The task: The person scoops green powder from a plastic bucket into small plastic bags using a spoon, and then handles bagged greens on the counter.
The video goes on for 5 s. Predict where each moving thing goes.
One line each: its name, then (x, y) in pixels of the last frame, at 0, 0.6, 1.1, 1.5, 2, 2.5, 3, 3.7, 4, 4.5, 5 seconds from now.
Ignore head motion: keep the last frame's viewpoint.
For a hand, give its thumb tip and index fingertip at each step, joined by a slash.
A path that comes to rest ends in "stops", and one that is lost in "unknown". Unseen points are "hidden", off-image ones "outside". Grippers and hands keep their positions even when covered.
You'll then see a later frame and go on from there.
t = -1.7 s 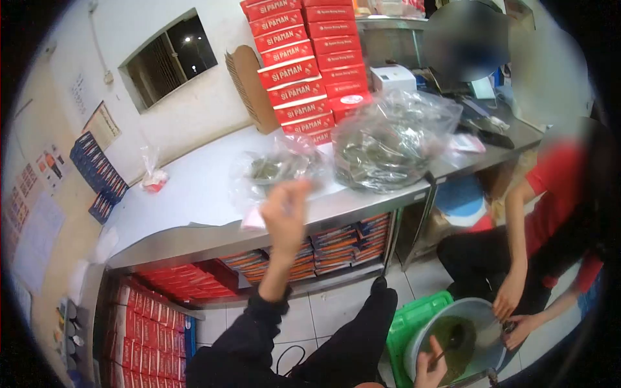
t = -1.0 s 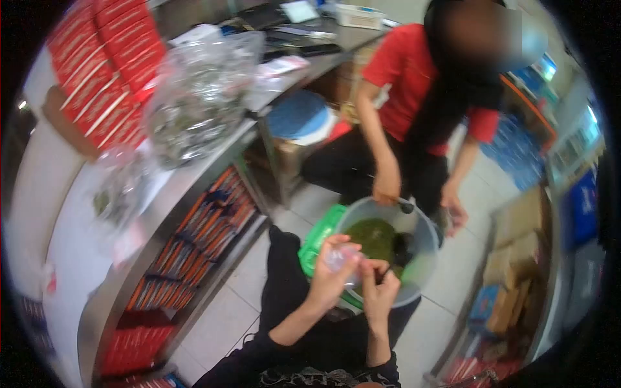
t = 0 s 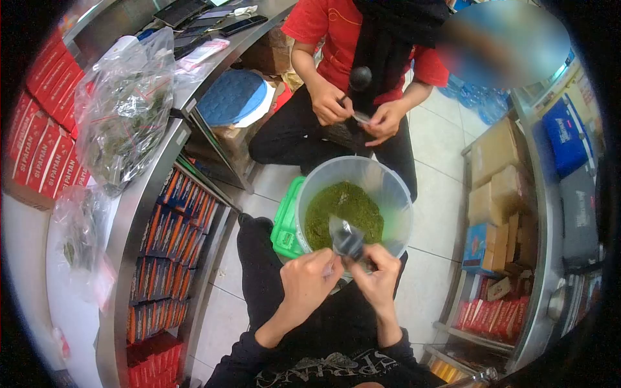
black plastic spoon: (353, 246) (403, 216) (369, 199) (359, 257) (387, 224) (373, 226) (391, 222) (389, 213) (379, 228) (413, 223) outside
small clear zip bag: (338, 236) (350, 264) (273, 247) (264, 255) (333, 239) (344, 230) (368, 241) (355, 255) (335, 258) (210, 270) (85, 288)
bunch of empty zip bags: (310, 254) (319, 257) (267, 258) (256, 269) (297, 252) (334, 234) (329, 242) (322, 258) (301, 259) (194, 286) (190, 278)
left hand: (337, 260)/(326, 267) (341, 260)/(334, 231) (297, 255)/(273, 224) (250, 240)/(249, 224) (342, 250)/(334, 224) (359, 241)/(349, 210) (378, 247)/(366, 214) (346, 242)/(349, 242) (318, 244)/(325, 247) (198, 267)/(206, 269) (70, 290)/(75, 291)
right hand: (352, 255)/(359, 252) (354, 263)/(356, 248) (375, 223)/(379, 215) (374, 253)/(374, 253) (416, 221)/(405, 217) (410, 253)/(398, 234) (372, 246)/(381, 236) (358, 247)/(356, 243) (339, 252)/(337, 248) (380, 292)/(321, 330) outside

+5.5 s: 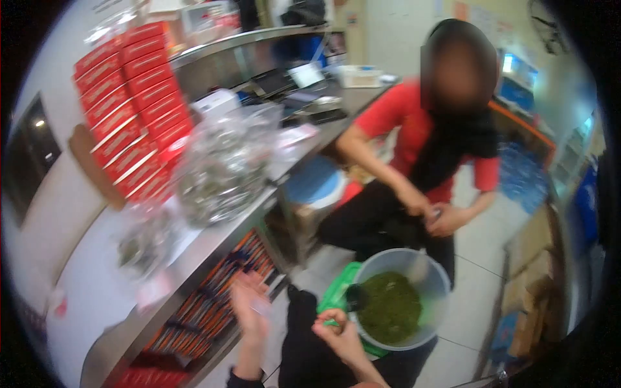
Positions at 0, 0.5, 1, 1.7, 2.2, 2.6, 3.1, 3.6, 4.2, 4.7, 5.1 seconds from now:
black plastic spoon: (349, 305) (383, 302) (407, 315) (402, 297) (395, 318) (377, 328) (411, 322) (413, 299) (436, 302) (468, 306) (416, 301)
small clear zip bag: hidden (375, 303) (386, 305) (386, 320) (369, 329) (337, 319) (360, 308) (388, 301) (415, 308) (414, 316) (388, 319)
bunch of empty zip bags: (260, 307) (356, 312) (363, 321) (367, 317) (360, 332) (325, 309) (352, 312) (382, 302) (405, 311) (395, 307) (370, 310)
left hand: (241, 282)/(244, 276) (375, 308)/(366, 303) (384, 321)/(381, 320) (385, 322)/(381, 303) (377, 338)/(373, 309) (336, 306)/(331, 292) (370, 319)/(363, 289) (400, 309)/(397, 287) (423, 317)/(420, 291) (414, 304)/(413, 305) (388, 305)/(389, 305)
right hand: (317, 326)/(320, 319) (383, 311)/(383, 310) (383, 329)/(389, 329) (401, 329)/(403, 309) (403, 338)/(408, 325) (387, 328)/(388, 328) (436, 323)/(425, 322) (439, 309)/(430, 300) (412, 327)/(424, 318) (429, 309)/(428, 307) (395, 307)/(393, 307)

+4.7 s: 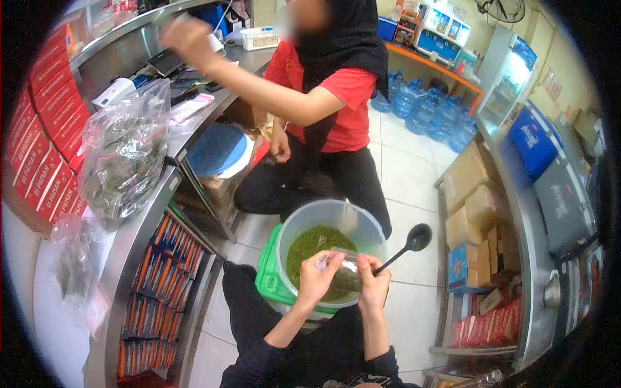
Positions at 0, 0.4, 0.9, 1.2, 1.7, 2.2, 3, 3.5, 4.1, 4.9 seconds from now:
black plastic spoon: (404, 250) (341, 254) (288, 274) (277, 280) (315, 254) (323, 257) (329, 259) (323, 286) (345, 244) (333, 278)
small clear zip bag: (345, 271) (316, 279) (70, 294) hidden hidden hidden hidden hidden hidden hidden
small clear zip bag: hidden hidden hidden hidden (294, 277) (305, 286) (319, 272) (332, 281) (343, 275) (260, 295)
bunch of empty zip bags: (321, 264) (293, 273) (66, 305) (132, 306) (281, 280) (296, 283) (302, 286) (314, 289) (328, 292) (253, 296)
left hand: (342, 258)/(342, 258) (310, 264)/(311, 265) (58, 287)/(60, 288) (91, 280)/(73, 285) (294, 274)/(281, 260) (315, 279)/(308, 274) (323, 282)/(318, 279) (328, 295)/(326, 300) (338, 289)/(328, 291) (277, 296)/(259, 270)
right hand: (359, 260)/(359, 258) (319, 265)/(318, 265) (285, 293)/(282, 284) (278, 301)/(274, 294) (309, 278)/(312, 278) (316, 292)/(316, 290) (323, 290)/(325, 287) (339, 296)/(344, 294) (354, 275)/(358, 259) (348, 284)/(346, 277)

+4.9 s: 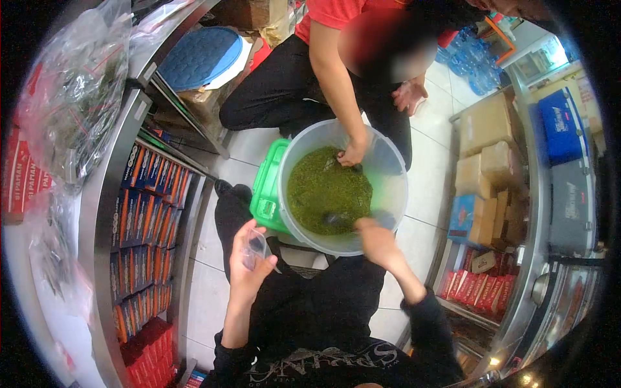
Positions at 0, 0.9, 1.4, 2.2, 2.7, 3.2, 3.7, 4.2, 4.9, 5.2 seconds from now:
black plastic spoon: (345, 221) (381, 214) (373, 206) (430, 249) (288, 253) (262, 234) (348, 205) (416, 206) (341, 207) (392, 199)
small clear zip bag: (258, 249) (310, 215) (318, 198) (340, 232) (185, 228) (55, 300) stops
small clear zip bag: hidden hidden hidden hidden hidden hidden (317, 260) (366, 221) (349, 248) (333, 244)
bunch of empty zip bags: (249, 261) (306, 232) (315, 213) (323, 261) (128, 316) (180, 269) hidden hidden hidden hidden
left hand: (281, 259)/(257, 222) (324, 233)/(319, 203) (339, 216)/(325, 185) (350, 245)/(351, 239) (119, 294)/(120, 287) (144, 253)/(142, 222) (323, 240)/(313, 231) (323, 232)/(309, 241) (349, 250)/(338, 250) (327, 237)/(317, 213)
right hand: (362, 231)/(360, 222) (418, 215)/(401, 209) (409, 239)/(398, 219) (376, 246)/(373, 242) (279, 279)/(271, 260) (259, 279)/(254, 252) (329, 249)/(335, 239) (379, 239)/(378, 235) (352, 240)/(358, 229) (348, 252)/(346, 230)

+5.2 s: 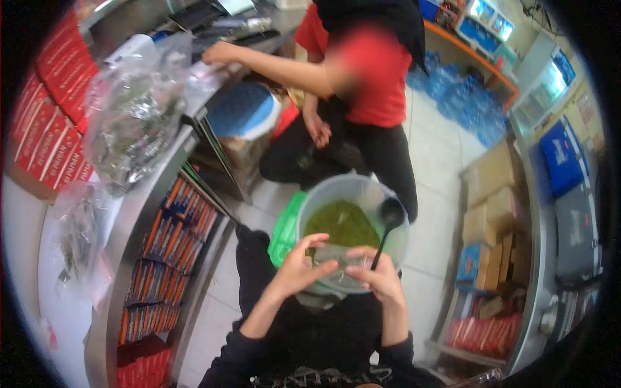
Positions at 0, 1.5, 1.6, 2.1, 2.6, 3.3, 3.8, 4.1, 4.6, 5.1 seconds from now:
black plastic spoon: (385, 231) (365, 237) (369, 241) (360, 240) (338, 219) (353, 222) (376, 230) (332, 266) (359, 270) (374, 237)
small clear zip bag: (338, 266) hidden hidden hidden (277, 215) (340, 264) (356, 287) (292, 271) (267, 272) (339, 253)
left hand: (333, 258)/(327, 241) (288, 246)/(279, 236) (291, 245)/(279, 239) (288, 247)/(288, 249) (270, 210)/(268, 218) (344, 260)/(335, 256) (372, 288)/(372, 251) (313, 260)/(300, 231) (269, 226)/(275, 219) (354, 258)/(347, 230)
right hand: (350, 272)/(349, 256) (365, 265)/(365, 256) (368, 267)/(368, 258) (360, 267)/(360, 257) (327, 247)/(330, 233) (358, 257)/(359, 231) (363, 271)/(363, 244) (353, 265)/(349, 260) (379, 266)/(371, 265) (410, 240)/(399, 234)

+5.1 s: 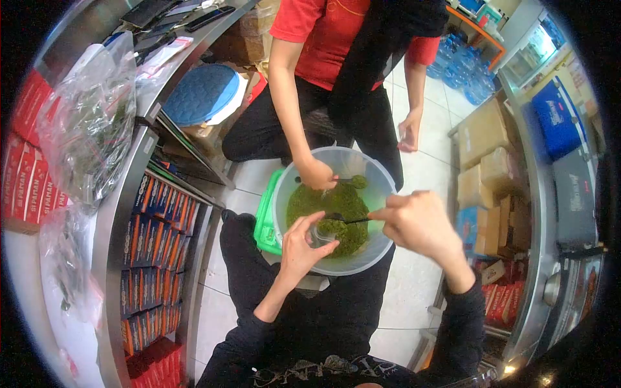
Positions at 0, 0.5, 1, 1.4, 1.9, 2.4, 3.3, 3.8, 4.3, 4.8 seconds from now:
black plastic spoon: (350, 222) (370, 266) (406, 253) (370, 246) (275, 242) (251, 229) (342, 229) (312, 228) (320, 225) (333, 247)
small clear zip bag: (323, 234) (324, 237) (344, 264) (334, 263) (97, 273) (87, 324) stops
small clear zip bag: hidden hidden hidden hidden hidden (230, 280) (304, 248) (323, 266) (321, 273) (241, 260)
left hand: (333, 244)/(322, 213) (334, 250)/(322, 216) (340, 257)/(336, 250) (322, 266)/(324, 264) (67, 319)/(74, 320) (217, 266)/(204, 239) (306, 276)/(302, 274) (315, 273)/(306, 266) (333, 287)/(318, 248) (216, 248)/(248, 237)
right hand: (394, 223)/(380, 217) (391, 289)/(384, 273) (353, 253)/(356, 254) (331, 269)/(335, 263) (276, 282)/(265, 262) (240, 277)/(242, 268) (310, 276)/(313, 274) (334, 253)/(335, 237) (321, 270)/(321, 246) (344, 243)/(340, 244)

